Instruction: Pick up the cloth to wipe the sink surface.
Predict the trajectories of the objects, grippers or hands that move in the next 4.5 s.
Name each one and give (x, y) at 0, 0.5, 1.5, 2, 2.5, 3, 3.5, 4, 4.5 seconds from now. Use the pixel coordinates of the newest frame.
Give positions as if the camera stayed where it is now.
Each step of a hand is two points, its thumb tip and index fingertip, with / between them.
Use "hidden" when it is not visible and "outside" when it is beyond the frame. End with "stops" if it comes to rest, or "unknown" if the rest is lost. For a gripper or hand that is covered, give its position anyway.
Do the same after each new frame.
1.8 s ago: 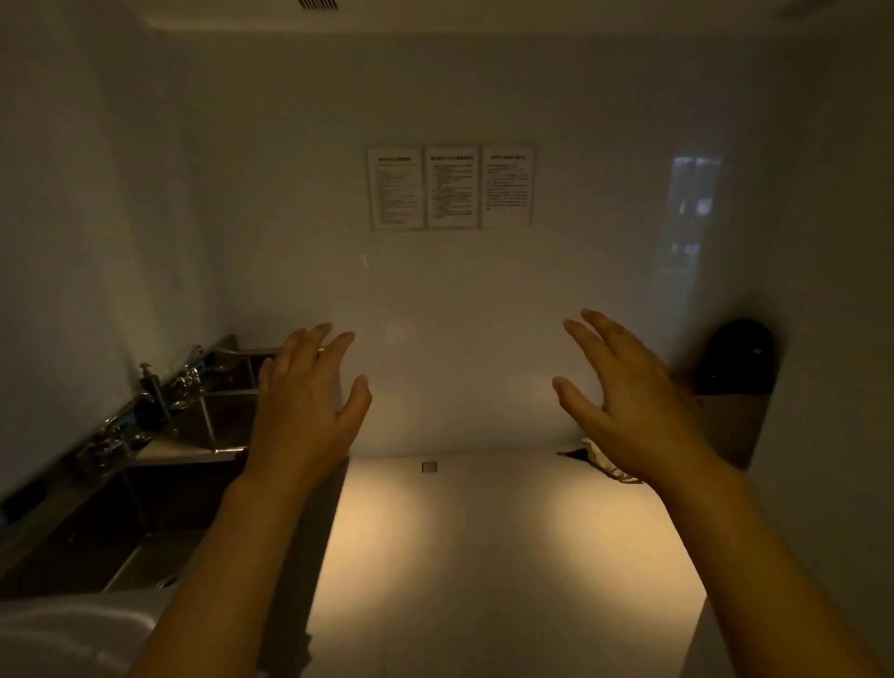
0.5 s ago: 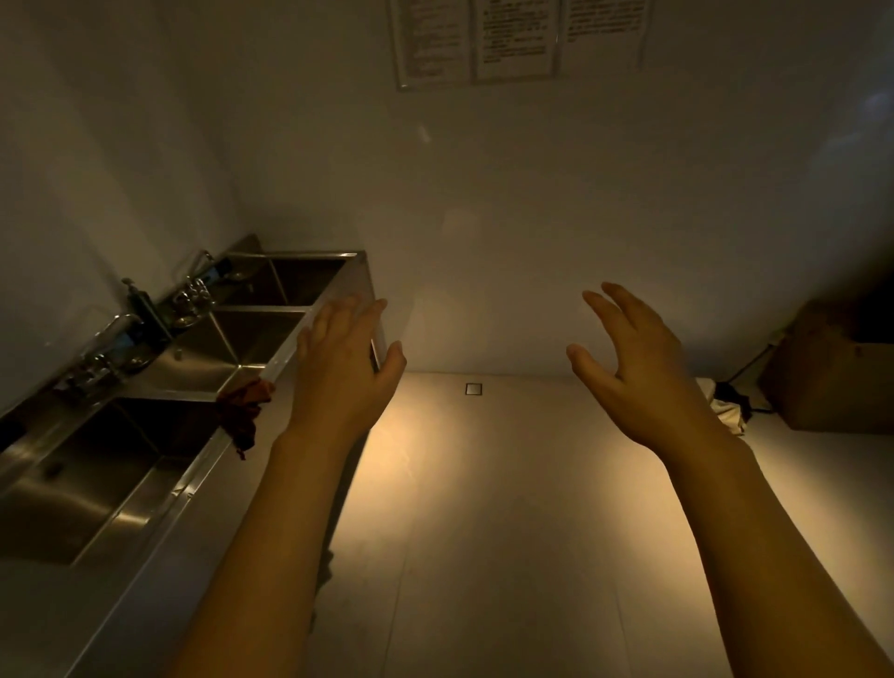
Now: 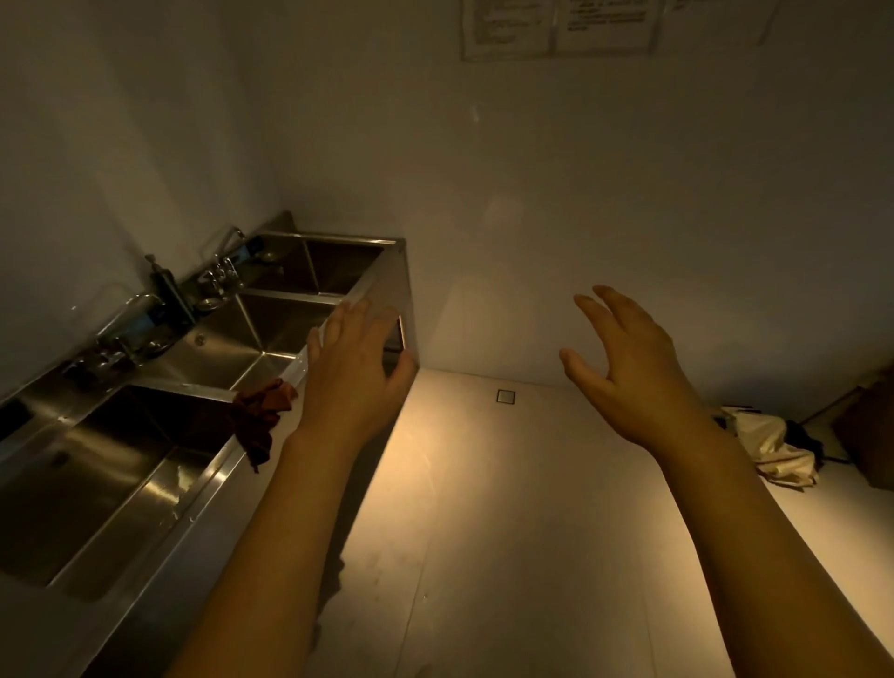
dark red cloth: (260, 417) (260, 417) (260, 417) (260, 417) (253, 427) (260, 444) (204, 525) (151, 590) (220, 503)
left hand: (408, 351)/(392, 307) (315, 281)/(302, 252) (170, 298)/(142, 280) (183, 341)/(154, 336) (201, 417)/(176, 420) (193, 489)/(167, 490) (143, 570)/(116, 569) (93, 633)/(57, 635) (159, 539)/(131, 538)
right hand: (565, 348)/(582, 294) (408, 261)/(419, 221) (238, 249)/(231, 222) (228, 308)/(211, 291) (239, 396)/(217, 378) (234, 452)/(208, 435) (180, 542)/(136, 533) (132, 601)/(76, 611) (210, 502)/(166, 507)

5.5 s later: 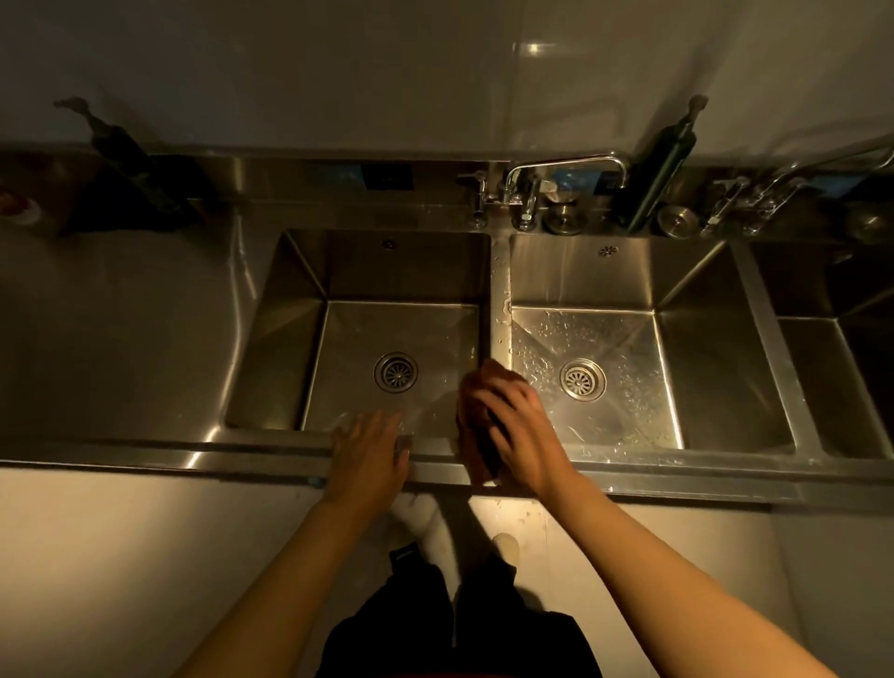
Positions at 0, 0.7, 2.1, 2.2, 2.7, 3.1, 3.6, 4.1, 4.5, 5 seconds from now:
dark red cloth: (485, 417) (491, 371) (494, 256) (490, 266) (493, 331) (493, 370) (402, 365) (300, 335) (275, 317) (290, 329)
left hand: (406, 445)/(401, 408) (464, 473)/(491, 436) (512, 401)/(513, 361) (512, 410)/(512, 367) (488, 454)/(501, 421) (457, 463)/(475, 434) (330, 399)/(338, 376) (261, 353)/(254, 322) (254, 342)/(247, 312) (250, 344)/(246, 312)
right hand: (495, 428)/(478, 391) (486, 399)/(478, 362) (490, 279)/(481, 253) (488, 291)/(481, 263) (485, 360)/(479, 328) (482, 401)/(476, 372) (407, 379)/(400, 357) (312, 339)/(322, 313) (280, 330)/(282, 297) (295, 343)/(308, 311)

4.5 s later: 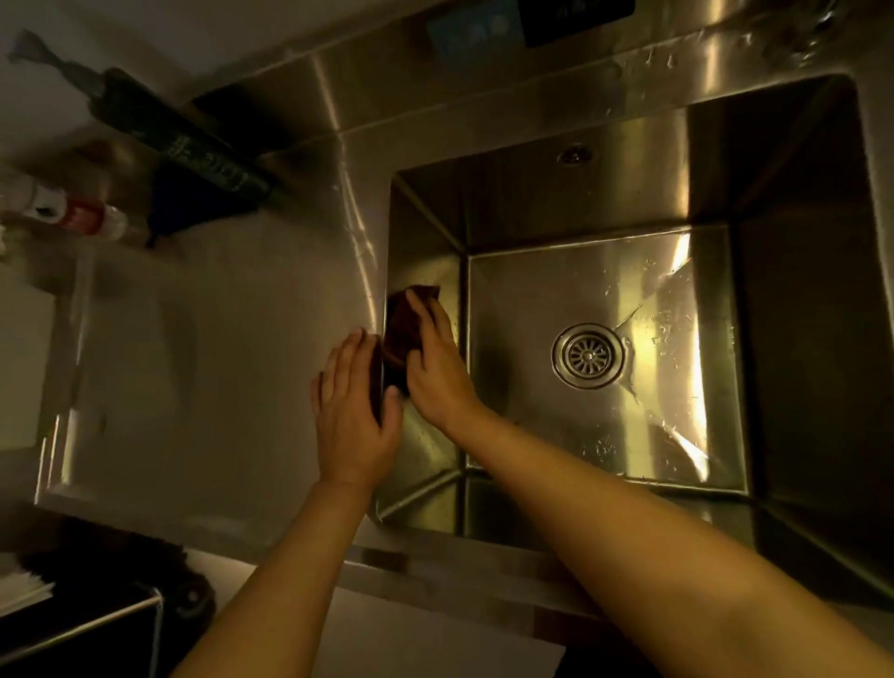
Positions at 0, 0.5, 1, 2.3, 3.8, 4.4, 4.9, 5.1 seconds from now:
dark red cloth: (409, 330) (430, 326) (418, 374) (469, 412) (655, 511) (665, 501) (762, 379) (754, 317)
left hand: (389, 383)/(369, 335) (384, 386)/(368, 336) (383, 383)/(370, 334) (381, 383)/(364, 334) (501, 487)/(501, 437) (575, 469)/(561, 440) (823, 522)/(754, 431) (829, 528)/(765, 447)
right hand: (419, 350)/(412, 295) (441, 348)/(449, 292) (409, 413)/(423, 338) (491, 431)/(445, 387) (639, 524)/(624, 506) (669, 503)/(641, 480) (799, 459)/(746, 422) (786, 384)/(744, 356)

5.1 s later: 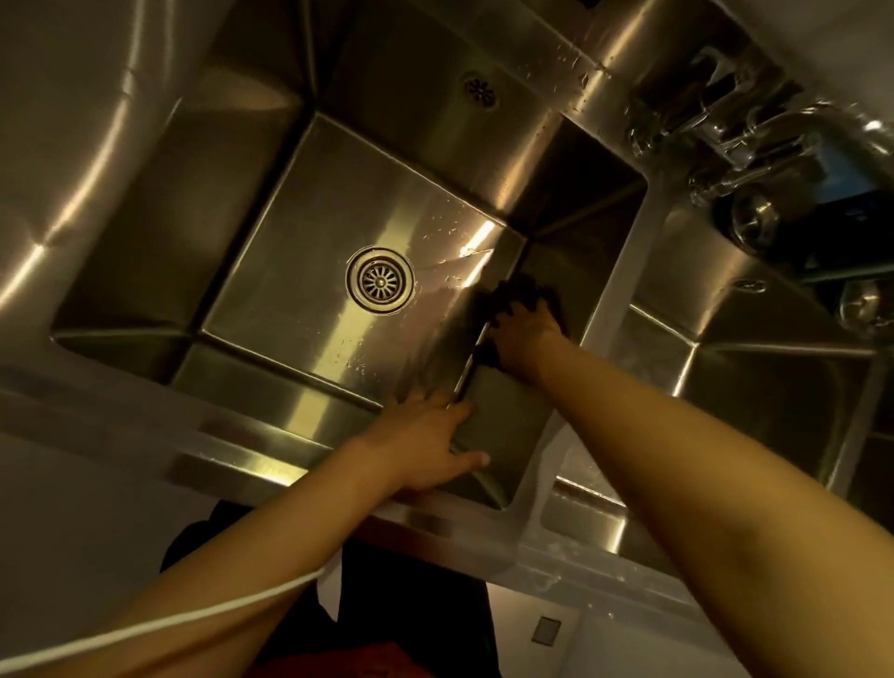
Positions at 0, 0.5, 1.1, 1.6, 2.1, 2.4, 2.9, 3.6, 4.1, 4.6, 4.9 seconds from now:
dark red cloth: (513, 310) (522, 320) (547, 276) (432, 151) (374, 75) (418, 137) (491, 122) (486, 210) (524, 181) (352, 72) (331, 174)
left hand: (486, 455)/(475, 397) (502, 475)/(477, 431) (434, 380)/(421, 335) (343, 198)/(338, 124) (303, 185)/(271, 83) (306, 191)/(274, 87) (312, 189)/(270, 81) (309, 195)/(271, 100) (313, 198)/(275, 101) (197, 140)/(200, 38) (204, 137)/(191, 30)
right hand: (505, 363)/(491, 335) (510, 379)/(494, 351) (541, 324)/(523, 295) (446, 208)/(407, 184) (405, 126)/(363, 105) (461, 184)/(428, 175) (556, 173)/(520, 167) (529, 243)/(517, 236) (558, 226)/(542, 221) (387, 141)/(361, 122) (329, 224)/(323, 190)

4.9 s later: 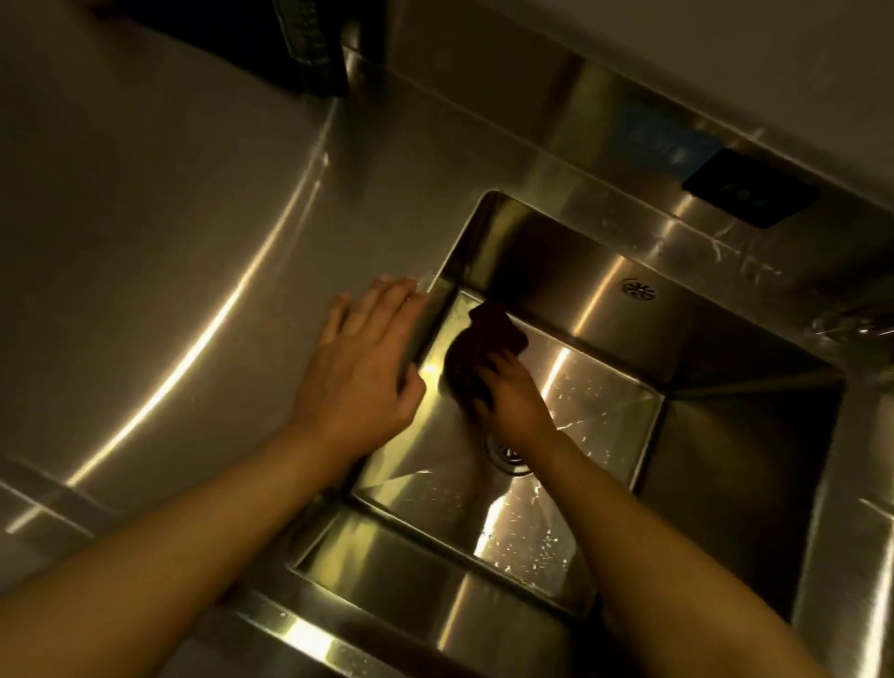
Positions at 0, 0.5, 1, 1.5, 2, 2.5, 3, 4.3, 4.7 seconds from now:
dark red cloth: (482, 352) (479, 356) (422, 462) (467, 350) (600, 439) (431, 472) (551, 374) (587, 394) (510, 513)
left hand: (418, 365)/(420, 288) (415, 366)/(420, 290) (401, 364)/(419, 292) (399, 365)/(421, 292) (436, 421)/(471, 358) (441, 421)/(454, 368) (439, 419)/(451, 370) stops
right hand: (479, 398)/(472, 365) (455, 393)/(476, 341) (422, 531)/(404, 472) (464, 389)/(457, 348) (574, 476)/(589, 431) (437, 515)/(409, 481) (538, 399)/(544, 360) (573, 419)/(579, 380) (503, 565)/(480, 518)

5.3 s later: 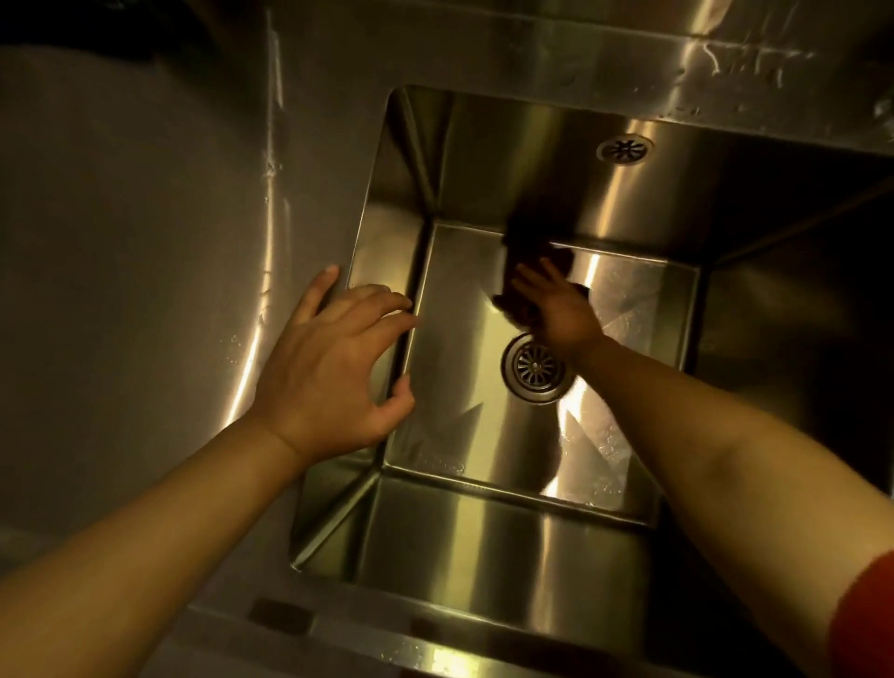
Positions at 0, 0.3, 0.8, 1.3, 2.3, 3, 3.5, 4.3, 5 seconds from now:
dark red cloth: (536, 287) (630, 370) (494, 437) (567, 303) (451, 338) (445, 431) (463, 307) (588, 285) (441, 323)
right hand: (530, 313)/(514, 278) (634, 413)/(610, 368) (503, 475)/(468, 457) (556, 328)/(544, 299) (455, 369)/(426, 346) (458, 444)/(423, 438) (466, 352)/(441, 312) (576, 317)/(574, 269) (423, 368)/(414, 320)

